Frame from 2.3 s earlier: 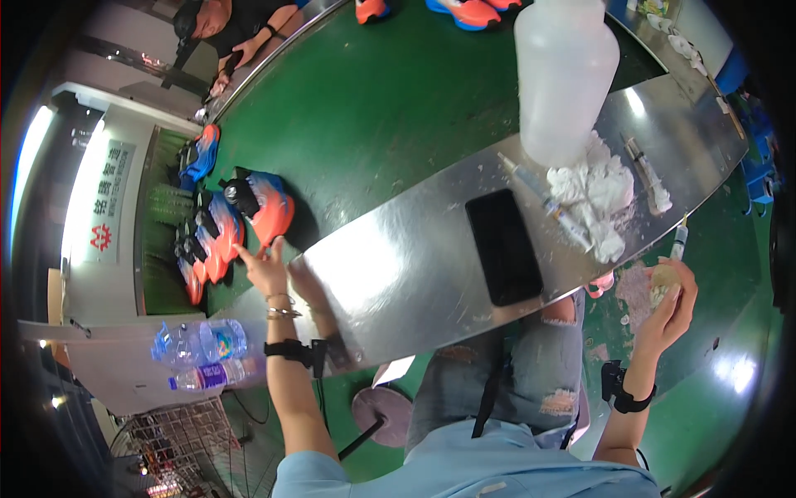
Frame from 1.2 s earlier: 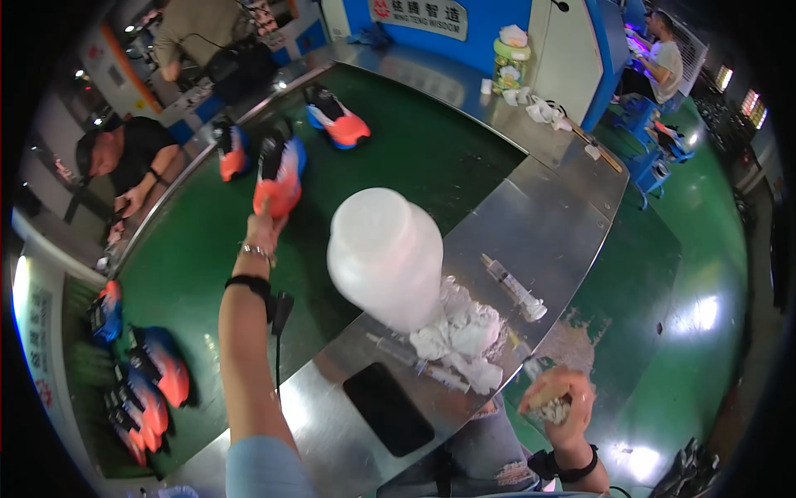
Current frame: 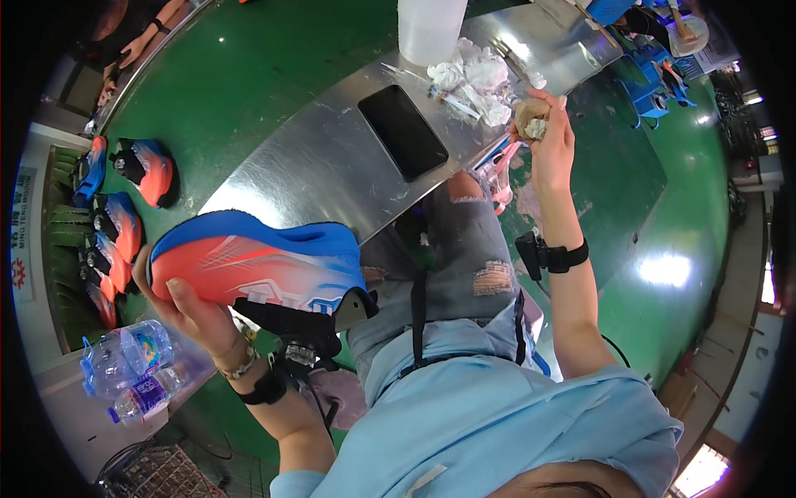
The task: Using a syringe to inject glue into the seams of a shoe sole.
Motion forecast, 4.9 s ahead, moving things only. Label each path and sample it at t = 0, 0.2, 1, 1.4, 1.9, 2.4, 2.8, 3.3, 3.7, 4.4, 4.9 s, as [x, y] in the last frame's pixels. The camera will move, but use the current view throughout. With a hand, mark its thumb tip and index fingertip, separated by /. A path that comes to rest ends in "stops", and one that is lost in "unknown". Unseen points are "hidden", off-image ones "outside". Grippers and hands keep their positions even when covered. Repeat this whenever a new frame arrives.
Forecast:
glue syringe with padded grip: [522, 110] [507, 77] [376, 203] [333, 185] [327, 194] [360, 235] [375, 233] [354, 202] [346, 206] [372, 237] [444, 215]
coral and blue sneaker: [261, 274] [259, 256] [221, 244] [245, 193] [253, 204] [257, 221] [262, 231] [270, 230] [289, 255] [309, 253] [329, 215]
left hand: [166, 278]/[153, 249] [191, 253]/[160, 206] [302, 280]/[235, 166] [225, 215]/[189, 151] [176, 170]/[176, 148] [162, 178]/[172, 161] [162, 185]/[177, 172] [186, 255]/[198, 245] [246, 341]/[264, 332] [347, 336]/[365, 294] [376, 254]/[391, 202]
right hand: [564, 101]/[530, 92] [571, 84]/[516, 69] [595, 97]/[507, 202] [517, 107]/[426, 181] [424, 138]/[363, 203] [433, 193]/[389, 249] [444, 205]/[402, 250] [402, 185]/[365, 213] [395, 184]/[356, 206] [443, 193]/[397, 227] [569, 205]/[486, 222]

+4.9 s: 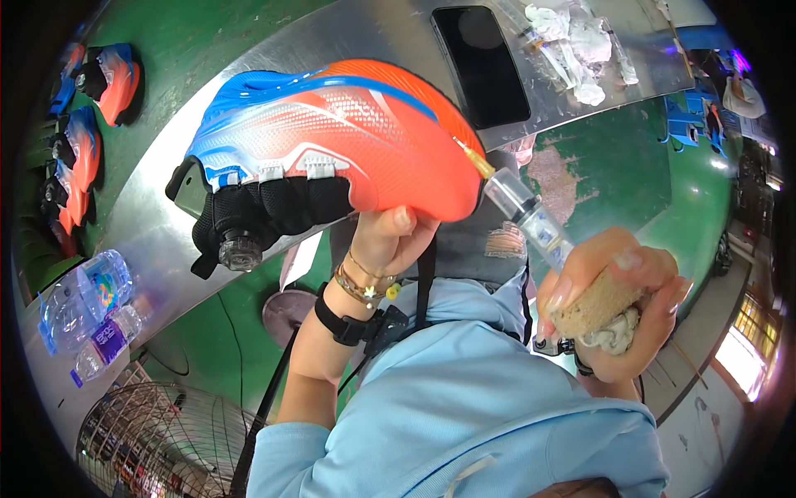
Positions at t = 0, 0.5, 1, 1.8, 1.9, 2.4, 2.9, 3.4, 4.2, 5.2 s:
glue syringe with padded grip: [531, 219] [549, 187] [528, 152] [615, 121] [621, 126] [611, 95] [620, 99] [631, 111] [689, 214] [482, 83]
coral and blue sneaker: [330, 149] [344, 126] [320, 60] [87, 86] [128, 43] stops
coral and blue sneaker: hidden hidden hidden hidden hidden hidden hidden [340, 206] [399, 144] [272, 106]
left hand: [390, 217]/[417, 143] [418, 158]/[432, 101] [395, 58]/[425, 56] [118, 100]/[113, 95] [156, 82]/[164, 84] outside outside [190, 200]/[192, 173] [454, 152]/outside outside
right hand: [692, 290]/[600, 267] [682, 296]/[605, 228] [623, 267]/[536, 221] [665, 131]/[633, 96] [664, 138]/[637, 108] [641, 116]/[604, 98] [649, 120]/[613, 108] [652, 119]/[638, 93] unknown

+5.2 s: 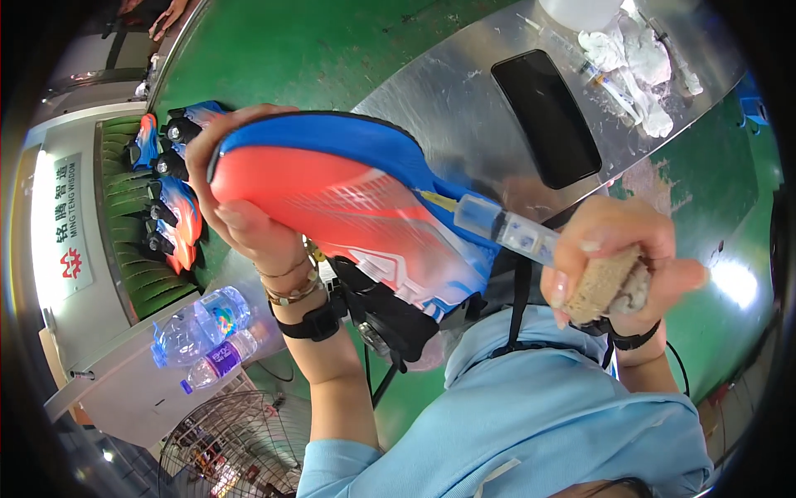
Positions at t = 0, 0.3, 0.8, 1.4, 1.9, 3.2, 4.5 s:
glue syringe with padded grip: [510, 232] [498, 242] [521, 254] [502, 195] [499, 206] [639, 251] [622, 245]
coral and blue sneaker: [354, 218] [356, 208] [351, 210] [377, 183] [422, 234] [487, 187] [558, 121]
left hand: [219, 210]/[236, 111] [189, 177]/[219, 130] [203, 155]/[224, 142] [263, 194]/[285, 193] [395, 317]/[403, 298] [549, 203]/[553, 144] [535, 125]/[553, 117]
right hand: [738, 283]/[595, 250] [645, 266]/[520, 254] [628, 291]/[540, 260] [577, 212]/[524, 196] [575, 200]/[517, 196] [727, 364]/[676, 268] [636, 348]/[624, 289]

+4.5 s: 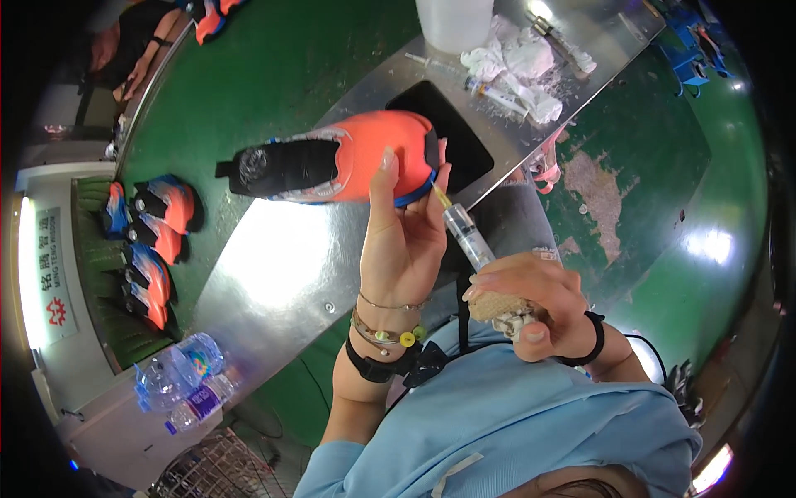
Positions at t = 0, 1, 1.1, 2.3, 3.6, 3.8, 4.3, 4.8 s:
glue syringe with padded grip: [468, 237] [573, 107] [581, 100] [567, 135] [441, 214] [426, 208] [424, 234] [445, 236]
coral and blue sneaker: [336, 159] hidden hidden [171, 176] stops
coral and blue sneaker: hidden outside outside [338, 304] [321, 229] [306, 222] [301, 226] [309, 232]
left hand: [385, 158]/[414, 145] [336, 32]/[353, 36] [342, 32]/[358, 37] [241, 338]/[241, 320] [254, 240]/[248, 141] [206, 213]/[224, 140] [176, 195]/[185, 170] [209, 177]/[196, 165]
right hand: [515, 328]/[485, 275] [572, 117]/[561, 94] [583, 116]/[567, 95] [606, 108]/[579, 105] [612, 155]/[536, 262] [564, 153]/[505, 249] [495, 203]/[474, 265] [509, 209]/[486, 262]

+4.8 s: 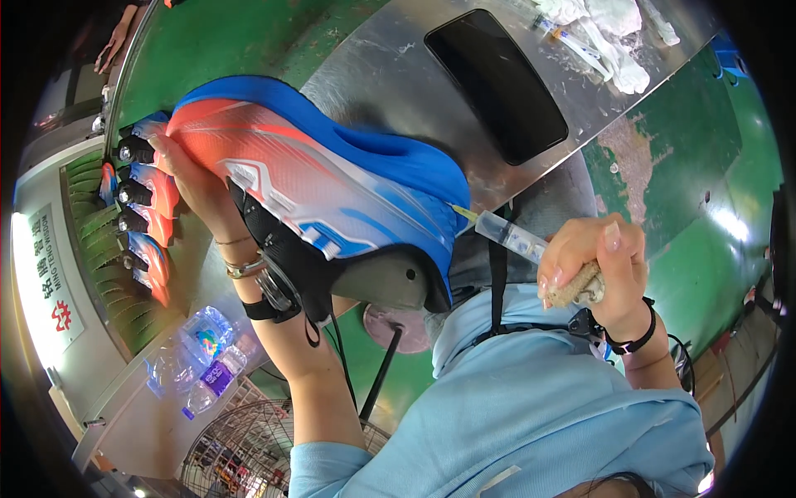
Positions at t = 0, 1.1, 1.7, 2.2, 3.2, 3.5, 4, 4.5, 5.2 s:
glue syringe with padded grip: [514, 239] [483, 232] [546, 322] [618, 256] [604, 215] [716, 155] [632, 115] [667, 119] [727, 132]
coral and blue sneaker: [317, 193] [399, 239] [389, 244] [428, 175] [414, 94] [302, 47] [171, 130] stops
left hand: [185, 144]/[171, 130] [394, 320]/[402, 292] [447, 302]/[475, 234] [509, 213]/[515, 130] [503, 80]/[521, 79] [341, 50]/[367, 47] [363, 290]/[363, 278] [442, 269]/[428, 267] [489, 247]/[479, 241]
right hand: [607, 223]/[561, 282] [560, 205]/[501, 256] [645, 329]/[574, 360] [730, 305]/[641, 320] [695, 327]/[612, 299] [759, 276]/[722, 215] [695, 76]/[662, 55] [694, 50]/[641, 31] [760, 142]/[733, 110]

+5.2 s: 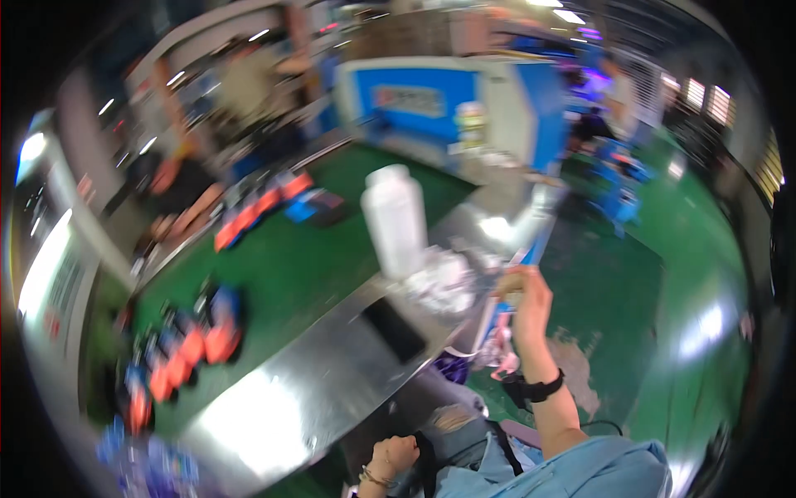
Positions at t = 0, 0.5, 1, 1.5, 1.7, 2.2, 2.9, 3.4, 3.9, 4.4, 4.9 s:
glue syringe with padded grip: [507, 289] [570, 311] [578, 318] [544, 319] [536, 316] [507, 316] [479, 317] [494, 295] [497, 294] [490, 289] [498, 309]
coral and blue sneaker: [316, 208] [316, 208] [316, 208] [316, 208] [316, 208] [316, 208] [316, 208] [307, 202] [295, 229] [244, 421] [347, 471]
left hand: [418, 451]/[411, 451] [437, 430]/[428, 431] [454, 447]/[448, 454] [410, 439]/[397, 441] [419, 418]/[404, 423] [420, 448]/[410, 454] [279, 315]/[276, 296] [334, 215]/[330, 210] [288, 252]/[267, 250] [260, 489]/[275, 477] outside
right hand: [531, 270]/[508, 274] [593, 312]/[569, 315] [602, 320]/[577, 322] [538, 336]/[543, 312] [528, 332]/[534, 311] [508, 334]/[510, 311] [505, 303]/[486, 308] [513, 293]/[493, 301] [520, 327]/[513, 309] [517, 297]/[506, 284] [513, 290]/[505, 281]

